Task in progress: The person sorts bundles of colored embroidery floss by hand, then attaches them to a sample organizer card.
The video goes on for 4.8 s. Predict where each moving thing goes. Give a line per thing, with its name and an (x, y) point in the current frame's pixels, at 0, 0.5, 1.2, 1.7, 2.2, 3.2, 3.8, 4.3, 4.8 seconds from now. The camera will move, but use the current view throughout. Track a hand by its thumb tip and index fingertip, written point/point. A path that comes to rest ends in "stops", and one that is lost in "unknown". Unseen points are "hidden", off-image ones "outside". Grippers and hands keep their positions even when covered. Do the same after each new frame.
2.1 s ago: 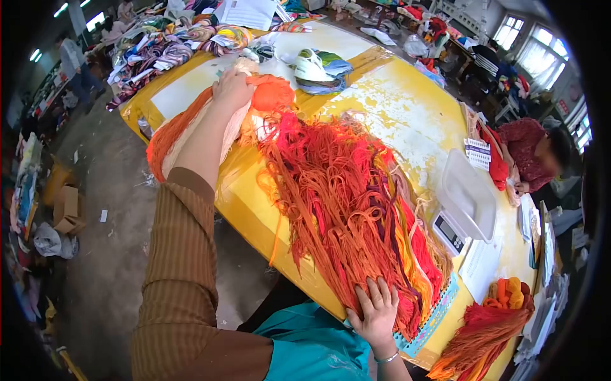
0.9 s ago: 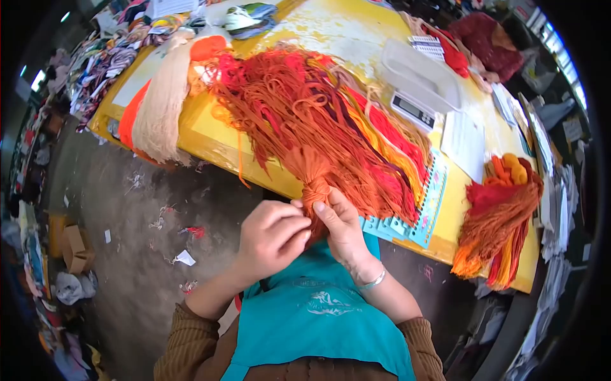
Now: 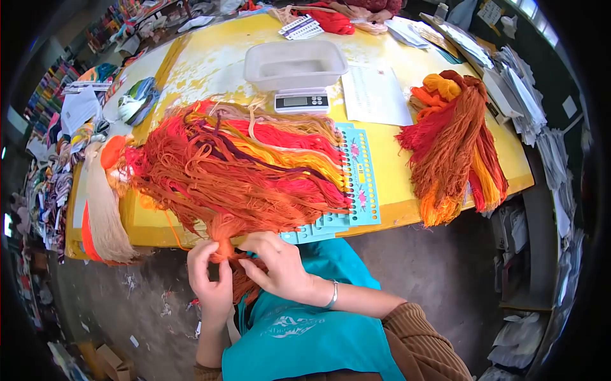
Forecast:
orange embroidery floss skein: (223, 248) (246, 263) (252, 280) (252, 264) (239, 261) (247, 270) (83, 267) (77, 310) (143, 313)
left hand: (224, 261)/(215, 246) (247, 281)/(243, 273) (255, 297)/(244, 299) (238, 276)/(241, 268) (219, 265)/(222, 262) (247, 299)/(254, 298) (36, 286)/(33, 249) unknown
right hand: (246, 261)/(242, 243) (262, 273)/(257, 263) (266, 274)/(260, 267) (268, 265)/(264, 259) (255, 255)/(248, 243) (260, 258)/(250, 250) (265, 238)/(260, 233) (258, 249)/(255, 250) (250, 280)/(248, 279)

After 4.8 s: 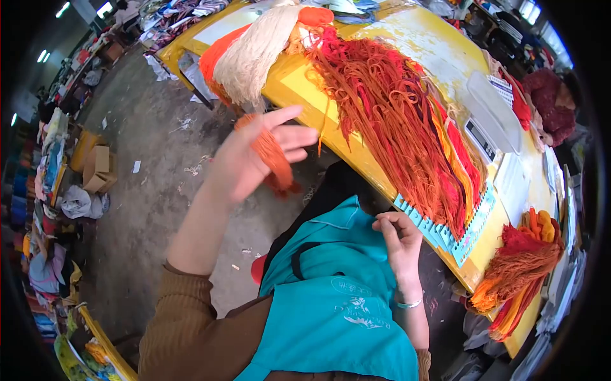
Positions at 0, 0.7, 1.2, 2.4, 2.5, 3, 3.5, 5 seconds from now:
orange embroidery floss skein: (268, 152) (370, 216) (369, 199) (372, 198) (372, 198) (371, 199) (370, 197) (216, 182)
left hand: (258, 111)/(296, 111) (379, 192)/(399, 208) (390, 209)/(390, 193) (393, 213)/(393, 196) (392, 212)/(392, 195) (391, 212)/(393, 196) (391, 211)/(393, 195) (149, 116)/(157, 114)
right hand: (384, 221)/(380, 218) (386, 222)/(383, 223) (399, 219)/(394, 220) (399, 219)/(395, 220) (399, 219)/(395, 220) (399, 218)/(395, 219) (391, 221)/(388, 220) (493, 300)/(495, 296)

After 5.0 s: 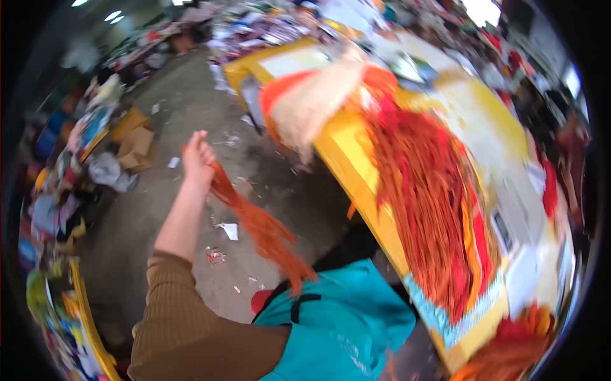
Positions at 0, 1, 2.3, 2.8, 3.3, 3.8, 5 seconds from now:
orange embroidery floss skein: (248, 214) (378, 273) (394, 250) (394, 250) (385, 240) (392, 243) (357, 181)
thin bunch of orange floss strands: (390, 365) (399, 298) (416, 272) (415, 274) (403, 263) (405, 267) (393, 212)
left hand: (203, 133)/(211, 134) (397, 291)/(393, 294) (411, 270)/(408, 271) (411, 269)/(412, 271) (400, 257)/(399, 260) (407, 261)/(402, 267) (378, 129)/(374, 132)
right hand: outside/(473, 380) (393, 304)/(406, 285) (421, 280)/(421, 279) (417, 278)/(420, 276) (415, 277)/(418, 276) (411, 274)/(418, 274) (417, 278)/(422, 268)

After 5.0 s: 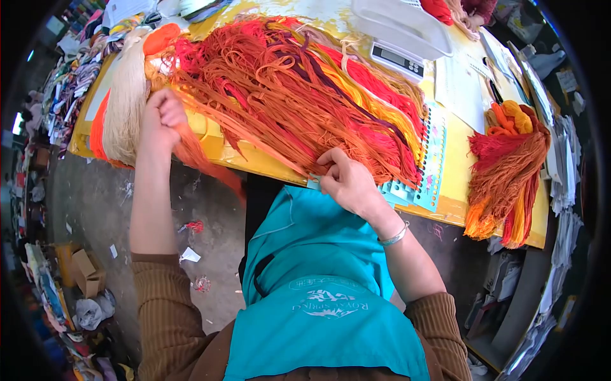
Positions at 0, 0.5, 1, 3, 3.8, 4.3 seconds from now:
orange embroidery floss skein: (191, 148) (246, 192) (290, 214) (277, 200) stops
left hand: (168, 88)/(166, 95) (231, 153)/(269, 141) (292, 190)/(321, 180) unknown
right hand: (327, 179)/(327, 164) (319, 179)/(320, 169) (336, 202)/(334, 202) stops

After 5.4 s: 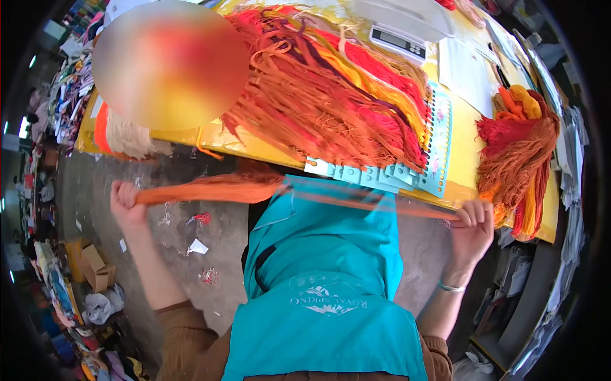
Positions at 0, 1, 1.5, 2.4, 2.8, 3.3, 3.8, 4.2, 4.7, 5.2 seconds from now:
orange embroidery floss skein: (196, 191) (266, 203) (266, 185) (299, 165) (303, 167) (294, 167) (294, 169) (297, 165) (291, 163) (292, 164)
thin bunch of orange floss strands: (401, 210) (327, 223) (324, 181) (337, 161) (338, 163) (414, 204) (414, 203) (415, 204) (337, 161) (330, 167)
left hand: (116, 181)/(116, 196) (315, 218)/(313, 221) (305, 180)/(313, 184) (335, 169)/(334, 177) (332, 168)/(330, 176) (320, 171)/(317, 177) (318, 171)/(320, 177) (323, 169)/(324, 173) (321, 164)/(323, 164) (320, 165)/(328, 171)
right hand: (492, 206)/(489, 212) (319, 229)/(318, 195) (338, 187)/(336, 182) (348, 164)/(347, 163) (352, 164)/(351, 163) (355, 166)/(353, 161) (352, 166)/(351, 161) (352, 167)/(350, 162) (347, 164)/(346, 161) (342, 170)/(341, 167)

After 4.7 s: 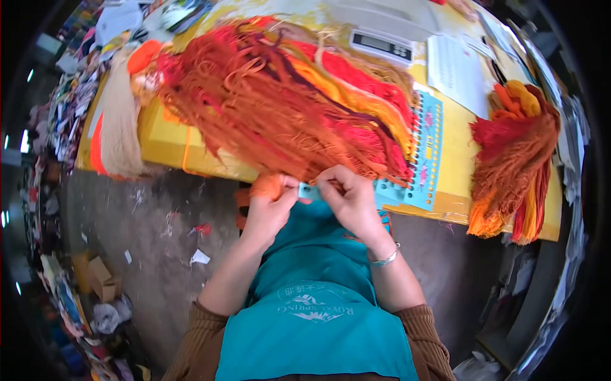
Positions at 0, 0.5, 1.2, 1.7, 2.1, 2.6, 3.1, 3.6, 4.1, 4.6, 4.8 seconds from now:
orange embroidery floss skein: (267, 187) (269, 187) (260, 179) (258, 182) (265, 180) (285, 179) (176, 164) (219, 211) (267, 222) (254, 209) (254, 208)
thin bunch of orange floss strands: (313, 183) (307, 189) (296, 187) (297, 190) (302, 185) (306, 185) (222, 150) hidden hidden hidden hidden
left hand: (297, 186)/(299, 186) (296, 187)/(305, 193) (284, 184)/(286, 189) (289, 189)/(290, 197) (294, 180)/(301, 197) (307, 193)/(302, 193) (142, 109)/(140, 122) (216, 188)/(252, 173) (270, 208)/(305, 198) (287, 213)/(293, 193) (290, 213)/(293, 192)
right hand: (323, 185)/(322, 182) (319, 190)/(318, 188) (311, 193)/(315, 185) (299, 194)/(311, 185) (297, 191)/(312, 181) (306, 182)/(311, 174) (310, 188)/(312, 178) (307, 193)/(305, 184) (301, 217)/(300, 216) (305, 218)/(304, 218) (307, 216)/(306, 218)

